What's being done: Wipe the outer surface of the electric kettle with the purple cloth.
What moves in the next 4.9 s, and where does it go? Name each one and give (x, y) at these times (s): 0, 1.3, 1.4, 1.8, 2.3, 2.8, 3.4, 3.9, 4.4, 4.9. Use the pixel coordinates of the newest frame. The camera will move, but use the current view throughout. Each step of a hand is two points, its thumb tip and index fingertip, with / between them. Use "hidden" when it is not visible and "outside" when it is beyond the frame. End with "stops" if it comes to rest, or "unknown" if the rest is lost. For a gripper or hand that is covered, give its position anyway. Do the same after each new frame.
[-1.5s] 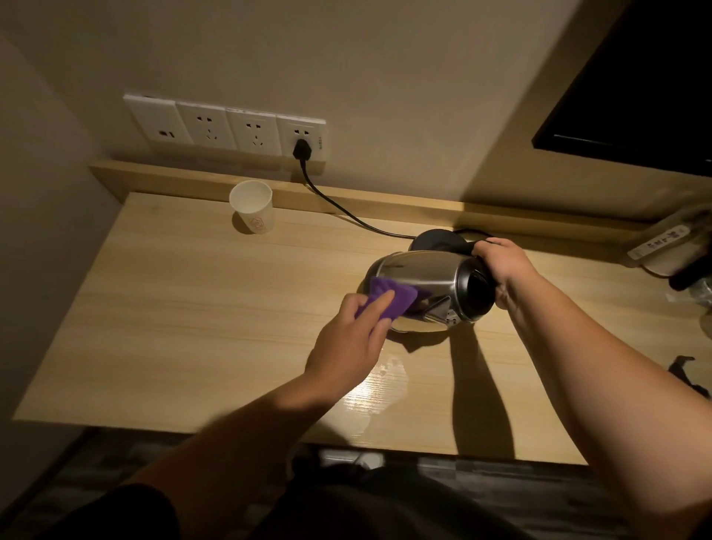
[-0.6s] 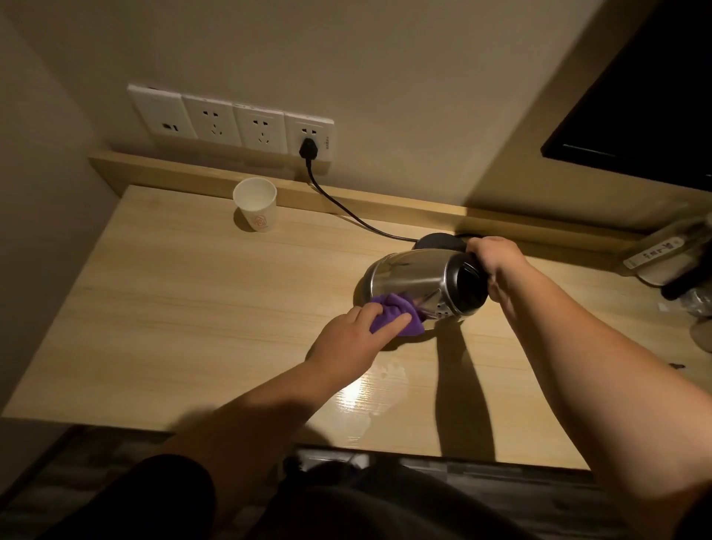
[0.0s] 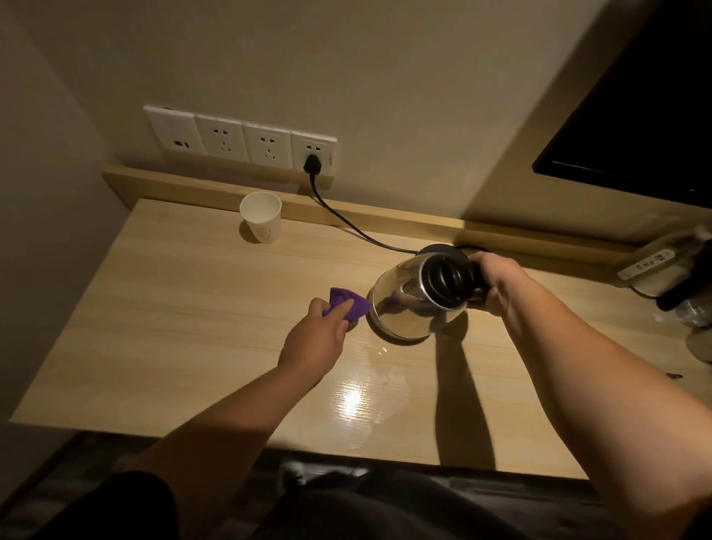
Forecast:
stainless steel electric kettle: (418, 295) (398, 297) (400, 296) (418, 296) (408, 296) (422, 292) (424, 293) (405, 282) (407, 280) (404, 294)
purple cloth: (348, 304) (347, 292) (352, 284) (412, 260) (362, 270) (407, 266) (421, 262) (359, 313) (414, 287) (330, 301)
left hand: (340, 323)/(343, 298) (343, 292)/(339, 267) (347, 284)/(343, 258) (406, 275)/(403, 250) (357, 268)/(353, 261) (401, 293)/(400, 267) (416, 290)/(417, 259) (339, 354)/(357, 316) (390, 331)/(417, 286) (334, 322)/(335, 305)
right hand: (465, 262)/(460, 270) (431, 305)/(436, 303) (436, 305)/(440, 305) (442, 313)/(443, 309) (443, 315)/(445, 312) (448, 310)/(445, 311) (455, 290)/(442, 304) (458, 270)/(446, 296) (463, 266)/(444, 297) (464, 278)/(444, 306)

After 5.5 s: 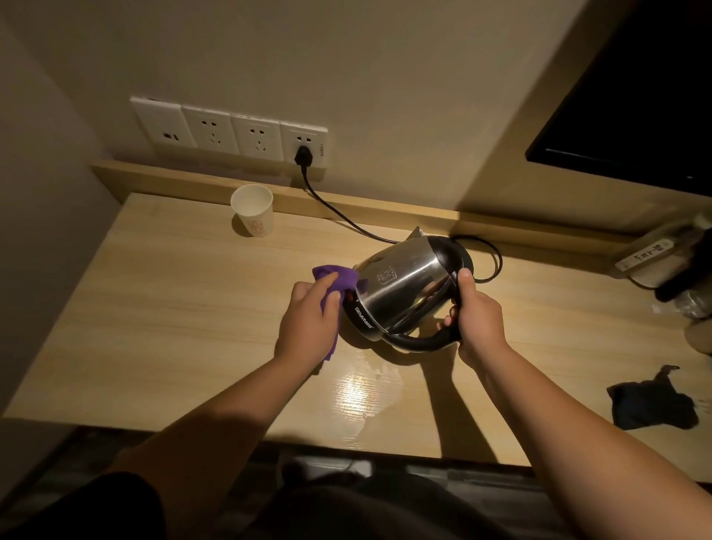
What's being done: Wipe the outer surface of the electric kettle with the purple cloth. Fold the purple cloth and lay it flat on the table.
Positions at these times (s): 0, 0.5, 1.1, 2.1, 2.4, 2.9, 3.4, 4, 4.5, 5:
stainless steel electric kettle: (403, 286) (395, 287) (398, 284) (406, 294) (424, 292) stops
purple cloth: (335, 285) (351, 270) (359, 304) (337, 383) (342, 366) (331, 399) (219, 405) (253, 345) (254, 378) (254, 376)
left hand: (333, 291)/(331, 269) (349, 253)/(354, 245) (365, 332)/(365, 307) (352, 364)/(364, 353) (351, 340)/(358, 344) (344, 361)/(359, 380) (200, 404)/(208, 391) (217, 354)/(232, 339) (228, 424)/(238, 375) (229, 422)/(239, 373)
right hand: (463, 274)/(441, 295) (457, 275)/(441, 301) (459, 272)/(439, 295) (441, 283)/(454, 289) (464, 284)/(468, 277) (357, 369)/(351, 355) (255, 397)/(245, 377) (276, 367)/(273, 348) (258, 422)/(279, 381) (260, 425)/(252, 382)

